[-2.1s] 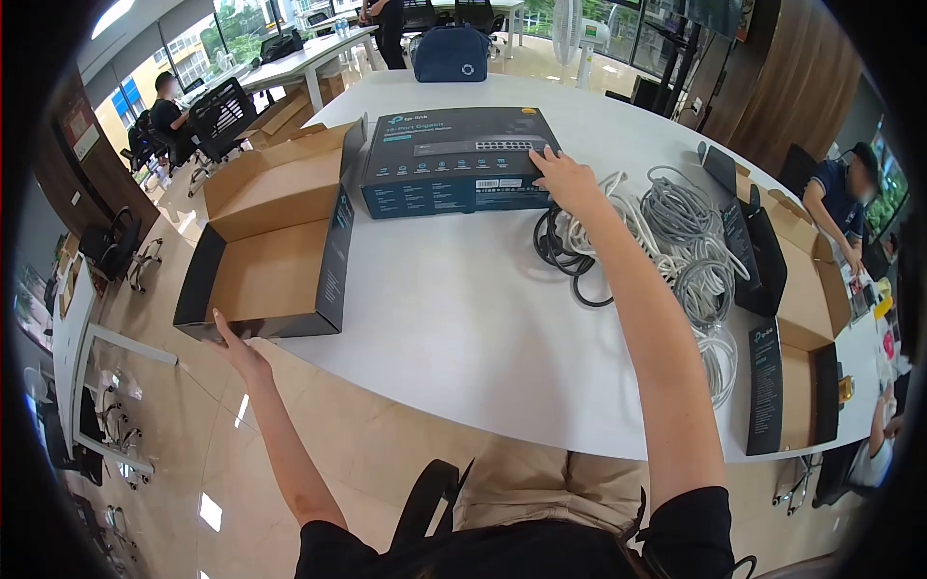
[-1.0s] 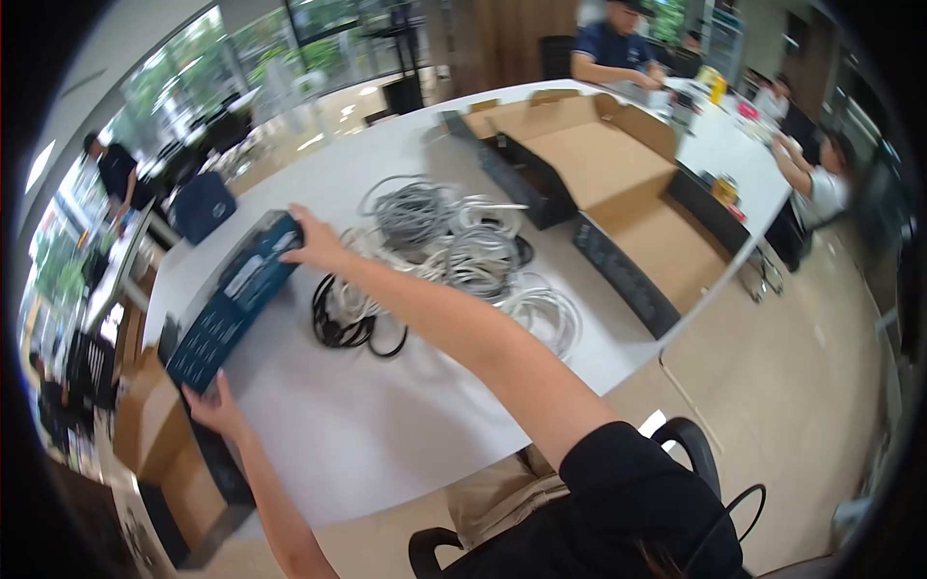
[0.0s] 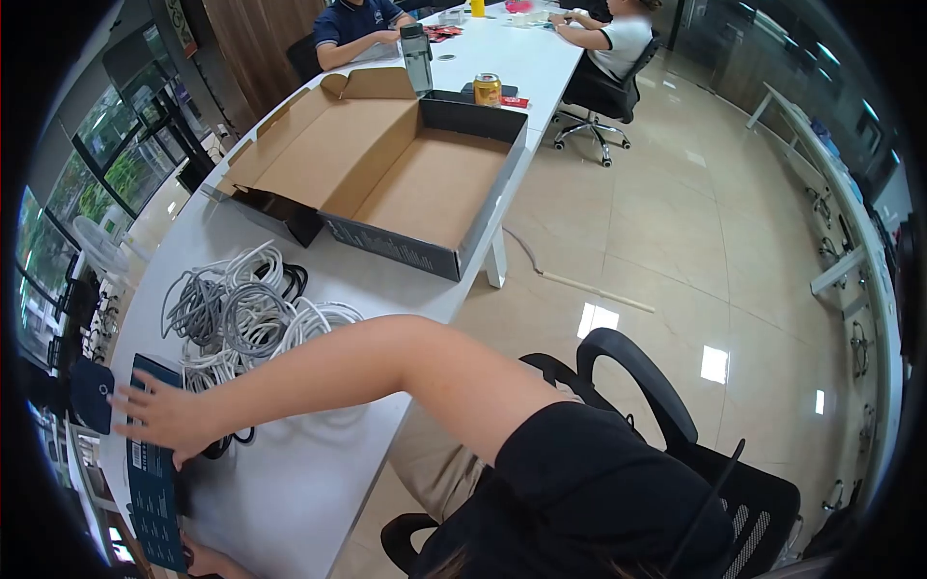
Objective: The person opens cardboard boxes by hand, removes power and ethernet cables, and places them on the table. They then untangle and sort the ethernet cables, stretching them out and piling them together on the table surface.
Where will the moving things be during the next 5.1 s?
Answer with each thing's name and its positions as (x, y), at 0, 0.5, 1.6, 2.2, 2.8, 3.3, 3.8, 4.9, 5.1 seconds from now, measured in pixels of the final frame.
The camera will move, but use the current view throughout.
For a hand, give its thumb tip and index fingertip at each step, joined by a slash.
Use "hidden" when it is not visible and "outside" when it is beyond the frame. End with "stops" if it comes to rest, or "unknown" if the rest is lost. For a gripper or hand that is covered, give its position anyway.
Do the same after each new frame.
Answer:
bundle of black power cables: hidden hidden (126, 479) (126, 479) (126, 479) (126, 479) (139, 498) (64, 398) (77, 313)
left hand: (172, 524)/(164, 542) (176, 532)/(169, 540) (172, 553)/(171, 539) (177, 548)/(178, 536) (172, 526)/(190, 552) (173, 524)/(183, 551) (177, 523)/(179, 554) (178, 516)/(175, 545) (178, 514)/(162, 548)
right hand: (181, 469)/(119, 428) (161, 464)/(128, 460) (69, 377)/(39, 352) (126, 349)/(132, 341) (140, 361)/(139, 348) (149, 426)/(121, 443) (171, 456)/(163, 480) unknown

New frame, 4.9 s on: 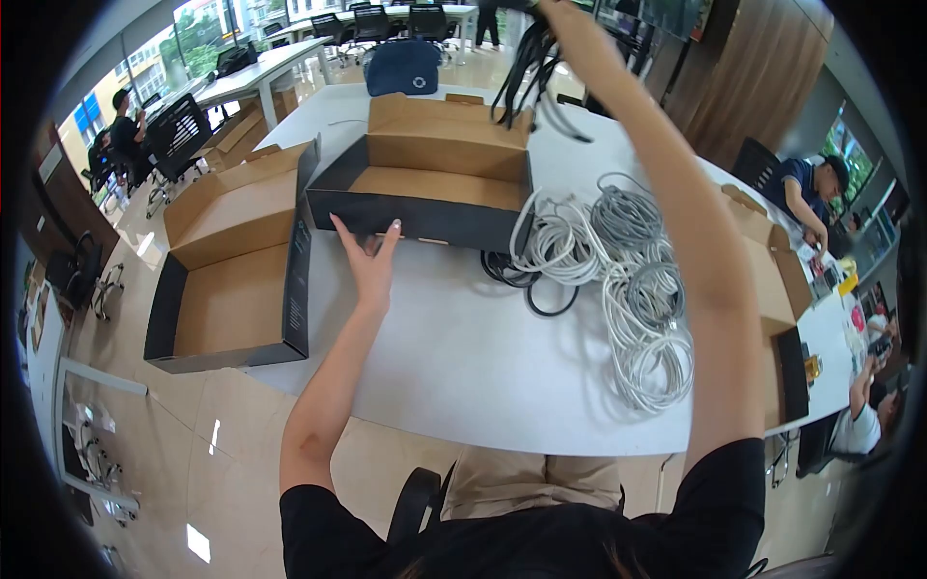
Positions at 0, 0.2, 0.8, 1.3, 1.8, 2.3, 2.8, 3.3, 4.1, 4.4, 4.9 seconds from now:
black and teal TP-Link box: (427, 181) (435, 181) (432, 165) (434, 155) (423, 142) (408, 150) (408, 150) (404, 148) (388, 160) (386, 155) (414, 149)
open black cardboard box: (235, 269) (235, 269) (235, 269) (235, 269) (235, 269) (235, 269) (220, 285) (206, 276) (214, 278) (222, 272) (267, 258)
bundle of black power cables: (533, 65) (652, 103) (635, 249) stops
left hand: (395, 229)/(333, 218) (405, 234)/(339, 208) (446, 226)/(423, 178) (453, 218)/(435, 178) (434, 202)/(413, 164) (358, 235)/(331, 179) (284, 300)/(270, 300) (264, 318)/(249, 314) (281, 327)/(267, 321) (285, 325)/(269, 316) (332, 312)/(316, 296)
right hand: (562, 29)/(539, 1) (677, 76)/(661, 40) (677, 251)/(662, 207) (675, 366)/(692, 335) (667, 368)/(681, 341) (670, 365)/(678, 344) (598, 362)/(595, 322) (457, 189)/(462, 163) (427, 207)/(422, 204) (394, 218)/(389, 214) (393, 204)/(376, 188)

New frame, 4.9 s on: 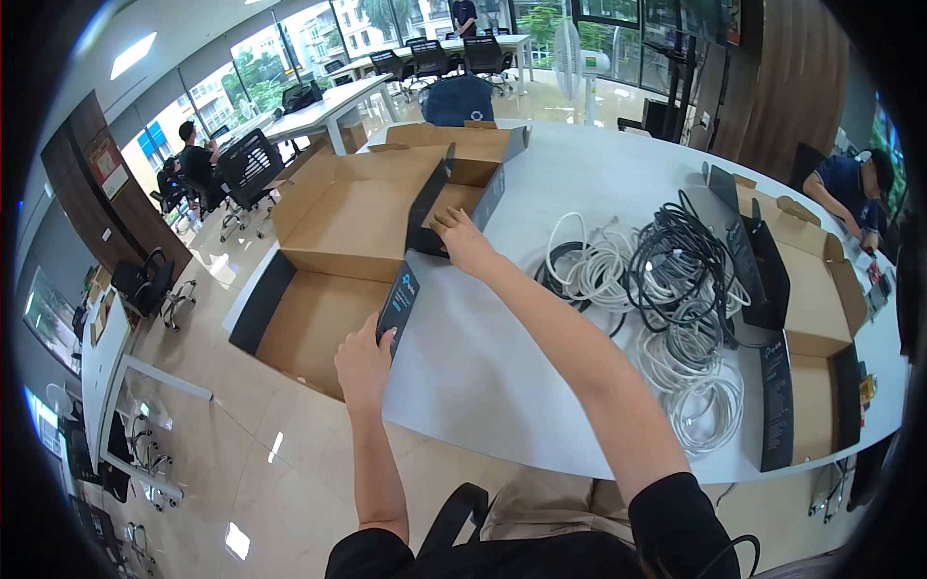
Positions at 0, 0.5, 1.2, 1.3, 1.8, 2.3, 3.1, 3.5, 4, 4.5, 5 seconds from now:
black and teal TP-Link box: (466, 185) (491, 196) (497, 182) (500, 180) (512, 180) stops
open black cardboard box: (333, 282) (368, 284) (393, 263) stops
bundle of black power cables: (681, 263) (681, 263) (681, 263) (681, 263) (681, 263) (688, 268) (618, 248) (657, 290) stops
coiled white cable: (705, 414) (705, 414) (705, 414) (705, 414) (705, 414) (705, 414) (780, 387) (808, 348) (779, 249) (607, 212) (572, 210)
left hand: (389, 331)/(376, 317) (425, 333)/(413, 308) (463, 231)/(470, 196) (465, 229)/(473, 193) (595, 289)/(590, 255) (653, 338)/(646, 303) (541, 270)/(526, 248) (689, 396)/(710, 358) (721, 212)/(713, 230) (550, 182)/(543, 180) (514, 205)/(507, 195)
right hand: (449, 236)/(433, 222) (644, 402)/(639, 365) (789, 434)/(797, 436) (791, 434)/(798, 437) (801, 426)/(809, 428) (706, 459)/(721, 437) (803, 386)/(805, 384) (853, 299)/(851, 299) (837, 171)/(825, 181) (660, 186)/(662, 175) (680, 275)/(686, 244)

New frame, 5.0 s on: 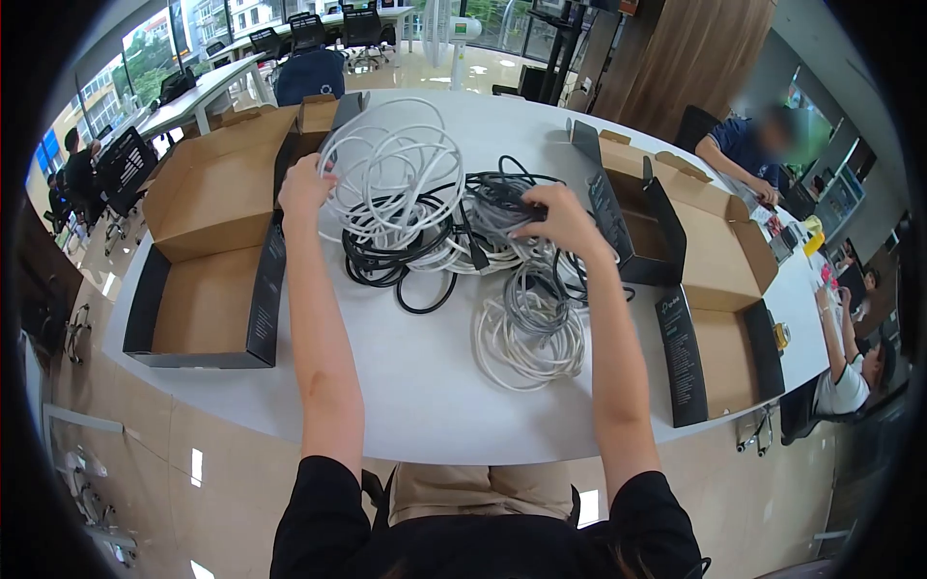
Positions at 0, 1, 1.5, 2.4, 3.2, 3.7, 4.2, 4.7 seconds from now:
coiled white cable: (394, 177) (453, 214) stops
long gray ethernet cable bundle: (504, 203) (488, 141) (519, 166) (532, 134) (469, 161) (465, 166) (483, 140) (580, 206)
left hand: (332, 179)/(326, 169) (402, 93)/(418, 112) (509, 187)/(506, 152) (317, 88)/(339, 82) (331, 123)/(333, 121) (469, 203)/(453, 175) (435, 111)/(437, 105) (315, 94)/(321, 86)
right hand: (517, 235)/(523, 200) (608, 148)/(608, 151) (591, 151)/(619, 156) (624, 151)/(631, 152) (676, 174)/(677, 168) (494, 221)/(497, 190) (573, 158)/(572, 155) (642, 154)/(634, 160)

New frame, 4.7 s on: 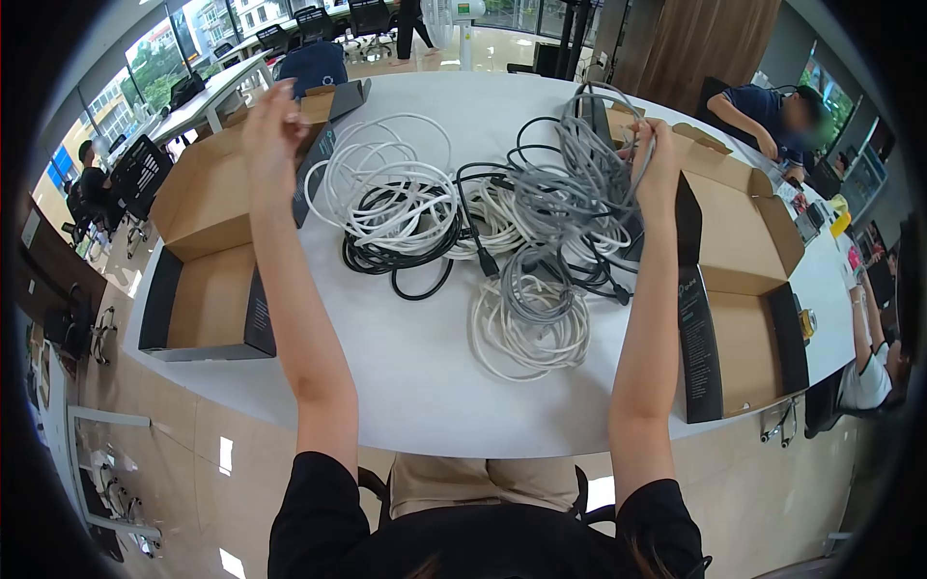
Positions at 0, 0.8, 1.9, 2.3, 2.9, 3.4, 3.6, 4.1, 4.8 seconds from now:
long gray ethernet cable bundle: (579, 181) (585, 142) (477, 146) (468, 136) (486, 127) (514, 126) (565, 118) (622, 124) (556, 122)
left hand: (283, 92)/(291, 83) (479, 146)/(506, 111) (460, 165)/(452, 136) (390, 100)/(391, 88) (417, 92)/(407, 88) (393, 87)/(397, 82) (327, 89)/(331, 82) (271, 106)/(274, 95) (506, 153)/(510, 127)
right hand: (644, 121)/(636, 128) (715, 121)/(698, 112) (508, 145)/(515, 165) (646, 100)/(625, 129) (530, 133)/(558, 123) (569, 120)/(561, 104) (656, 108)/(639, 101) (718, 122)/(702, 113) (650, 94)/(661, 39)

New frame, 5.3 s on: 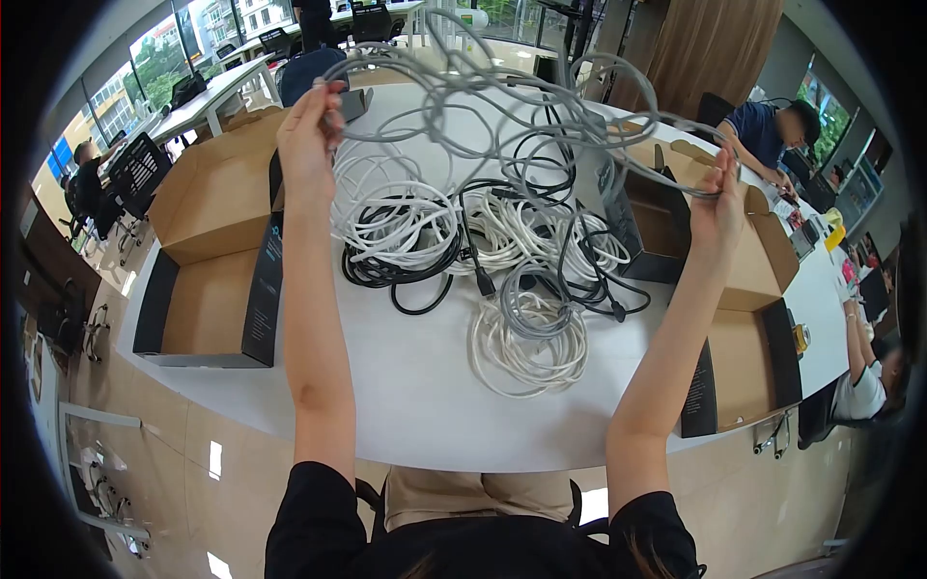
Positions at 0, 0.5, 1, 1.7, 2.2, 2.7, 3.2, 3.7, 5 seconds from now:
long gray ethernet cable bundle: (507, 113) (496, 134) (531, 168) (587, 163) (577, 152) (528, 172) (512, 155) (499, 124) (483, 157)
left hand: (316, 88)/(335, 84) (330, 82)/(348, 72) (502, 162)/(521, 115) (530, 159)/(532, 162) (282, 89)/(298, 93) (342, 90)/(351, 88) (497, 250)/(507, 211) (464, 114)/(476, 133) (394, 91)/(410, 69)
right hand: (741, 163)/(727, 141) (669, 130)/(660, 115) (547, 160)/(573, 88) (670, 118)/(661, 113) (761, 178)/(775, 179) (639, 122)/(663, 85) (596, 195)/(601, 171) (654, 118)/(630, 102) (622, 190)/(615, 141)

